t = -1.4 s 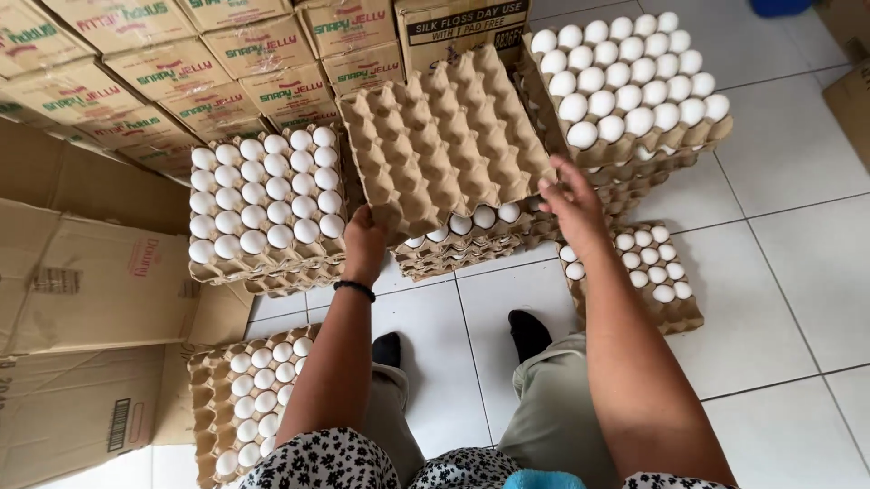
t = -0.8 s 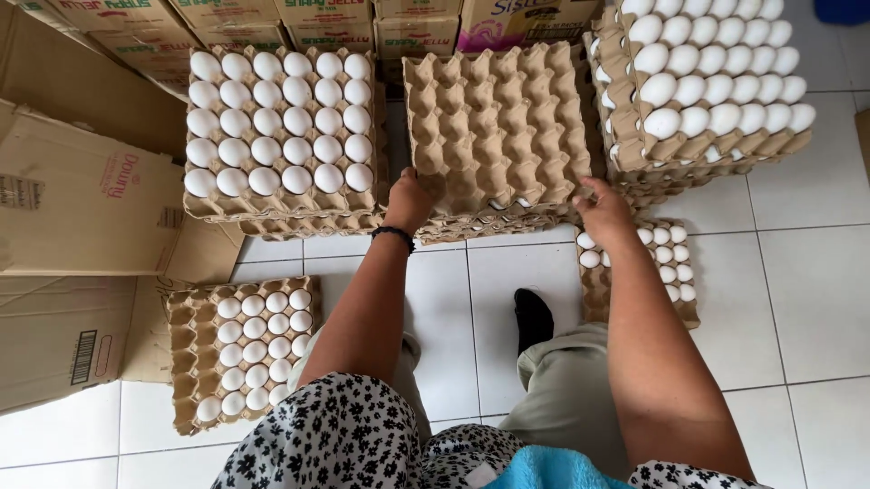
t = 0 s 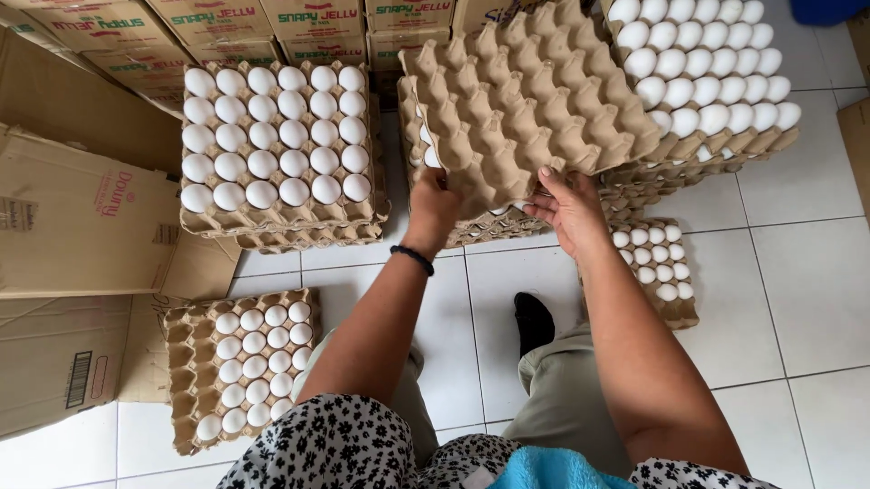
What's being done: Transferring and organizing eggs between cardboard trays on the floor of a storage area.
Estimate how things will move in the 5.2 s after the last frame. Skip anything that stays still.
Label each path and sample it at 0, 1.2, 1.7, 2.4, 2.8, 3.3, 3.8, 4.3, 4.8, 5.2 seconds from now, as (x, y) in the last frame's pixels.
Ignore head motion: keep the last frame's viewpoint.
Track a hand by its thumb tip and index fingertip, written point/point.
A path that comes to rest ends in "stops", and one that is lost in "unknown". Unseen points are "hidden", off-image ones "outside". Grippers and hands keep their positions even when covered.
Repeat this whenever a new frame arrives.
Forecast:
empty cardboard egg tray: (527, 106) (505, 130) (512, 103) (533, 129) (521, 136) (521, 124) (521, 129) (524, 124) (470, 139) (516, 173)
left hand: (459, 187)/(452, 178) (439, 185)/(429, 170) (511, 213)/(487, 204) (416, 182)/(411, 181) (440, 173)/(427, 168) (464, 170)/(436, 152) (467, 184)/(437, 163) (435, 147)/(444, 150) (431, 167)/(408, 135) (427, 169)/(426, 132)
right hand: (549, 167)/(551, 164) (569, 201)/(582, 176) (539, 188)/(568, 159) (604, 184)/(612, 139) (598, 173)/(612, 151) (587, 186)/(597, 160) (592, 191)/(600, 170) (599, 184)/(596, 173) (533, 200)/(532, 199) (629, 161)/(622, 141)

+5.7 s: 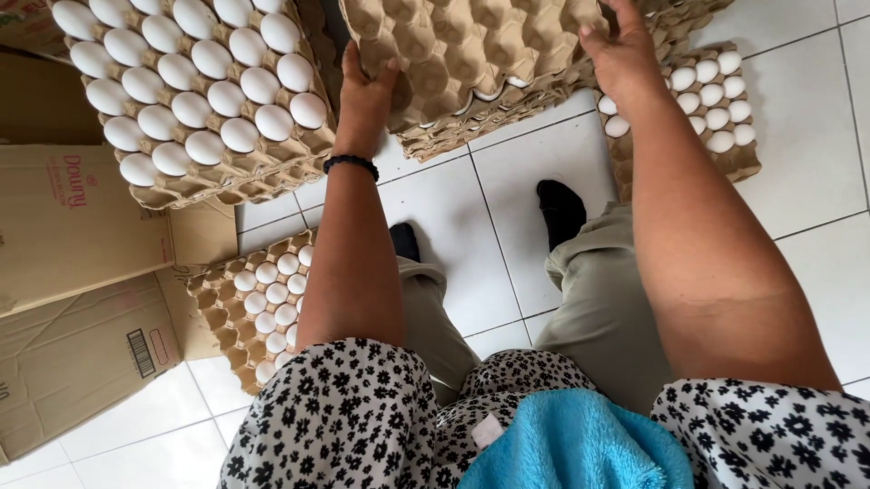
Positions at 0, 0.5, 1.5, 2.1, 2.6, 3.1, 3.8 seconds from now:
empty cardboard egg tray: (473, 38) (481, 43) (460, 7) outside outside outside outside
left hand: (391, 61)/(346, 35) (385, 92)/(349, 38) (429, 99)/(416, 53) (435, 104)/(404, 39) (431, 75)/(401, 20) (453, 85)/(429, 24) (576, 206)/(580, 196)
right hand: (586, 25)/outside (605, 56)/(607, 55) (559, 78)/(565, 38) (563, 80)/(567, 36) (565, 88)/(566, 25) (554, 89)/(563, 44) (654, 236)/(651, 209)

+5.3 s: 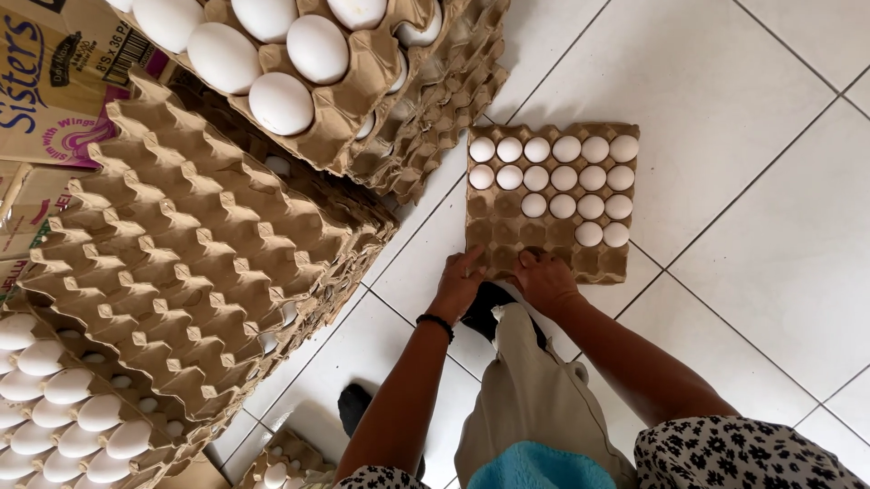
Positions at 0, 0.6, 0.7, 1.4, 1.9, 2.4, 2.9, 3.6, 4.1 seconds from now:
partly filled cardboard egg tray: (551, 204) (562, 204) (549, 195) (552, 196) (550, 179) (557, 190) stops
white egg with brown specks: (589, 234) (589, 234) (589, 234) (589, 234) (589, 234) (600, 206) (601, 208) (604, 211) (579, 217)
left hand: (484, 271)/(482, 250) (472, 252)/(464, 229) (461, 253)/(451, 232) (478, 250)/(470, 215) (492, 248)/(480, 211) (574, 245)/(587, 223) (580, 244)/(582, 219) (590, 230)/(580, 212) (570, 241)/(570, 207)
right hand: (510, 281)/(523, 270) (501, 258)/(505, 244) (501, 260)/(496, 241) (568, 281)/(587, 256) (594, 254)/(605, 225) (587, 239)/(611, 219) (588, 247)/(607, 227) (586, 241)/(608, 207) (576, 236)/(579, 213)

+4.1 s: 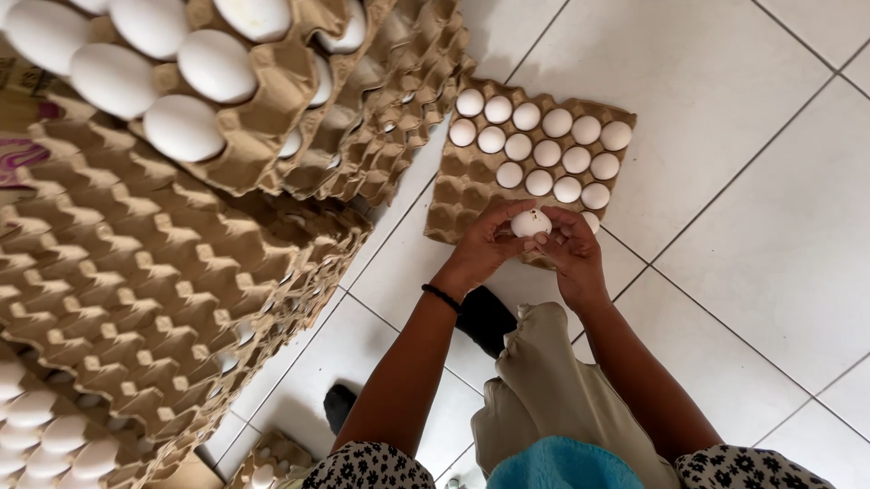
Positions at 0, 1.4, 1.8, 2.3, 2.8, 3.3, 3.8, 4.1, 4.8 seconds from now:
white egg with brown specks: (530, 224) outside outside outside outside outside outside outside hidden
left hand: (534, 242)/(535, 203) outside outside outside outside outside outside outside (512, 361)/(501, 347)
right hand: (541, 237)/(545, 210) outside outside outside outside outside outside outside (538, 382)/(528, 368)

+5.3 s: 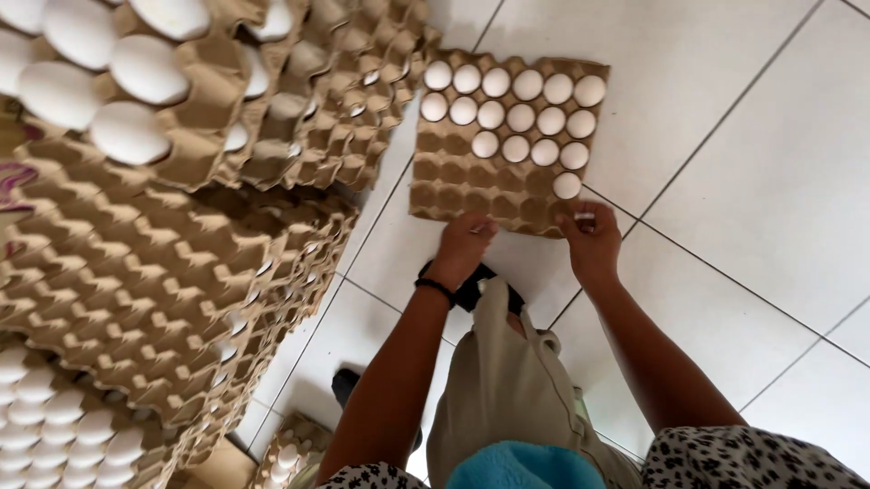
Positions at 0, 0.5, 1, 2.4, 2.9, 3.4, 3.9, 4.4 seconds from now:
white egg: (567, 185) (560, 190) (539, 204) (496, 217) (447, 244) (259, 359) (2, 276) (4, 159)
white egg: (574, 155) (574, 155) (574, 155) (545, 196) (512, 217) (351, 282) (70, 250) (9, 131)
left hand: (496, 226)/(493, 226) (518, 225)/(520, 213) (540, 229)/(535, 184) (495, 205)/(502, 199) (427, 241)/(451, 208) (265, 367)/(267, 308) (23, 279)/outside (41, 163)/outside
right hand: (561, 219)/(570, 211) (547, 202)/(562, 181) (560, 194)/(535, 204) (564, 183)/(546, 181) (536, 198)/(500, 190) (362, 304)/(339, 254) (85, 278)/(31, 239) (33, 143)/outside

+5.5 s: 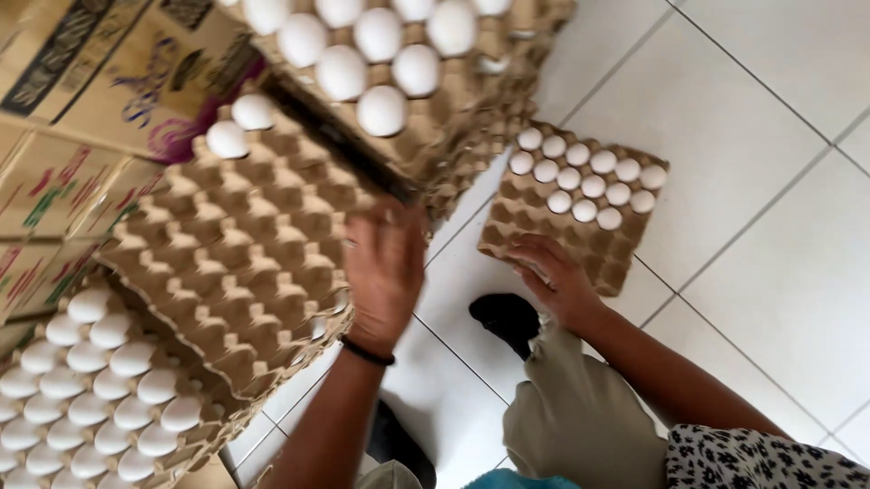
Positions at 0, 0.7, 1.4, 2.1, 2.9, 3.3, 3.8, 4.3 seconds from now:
white egg: (609, 217) (612, 212) (596, 233) (570, 233) (557, 232) (565, 235) (491, 236) (307, 260)
white egg: (585, 211) (585, 211) (585, 211) (585, 211) (606, 197) (601, 215) (532, 208) (347, 234)
left hand: (416, 226)/(412, 205) (569, 261)/(568, 258) (602, 255)/(596, 217) (586, 241)/(571, 225) (574, 237)/(562, 230) (556, 214)/(563, 224) (471, 236)/(481, 205) (312, 269)/(302, 233)
right hand: (518, 272)/(512, 252) (603, 231)/(611, 203) (607, 222)/(589, 230) (588, 231)/(594, 218) (607, 201)/(602, 186) (610, 198)/(586, 205) (557, 208)/(527, 180) (371, 233)/(353, 202)

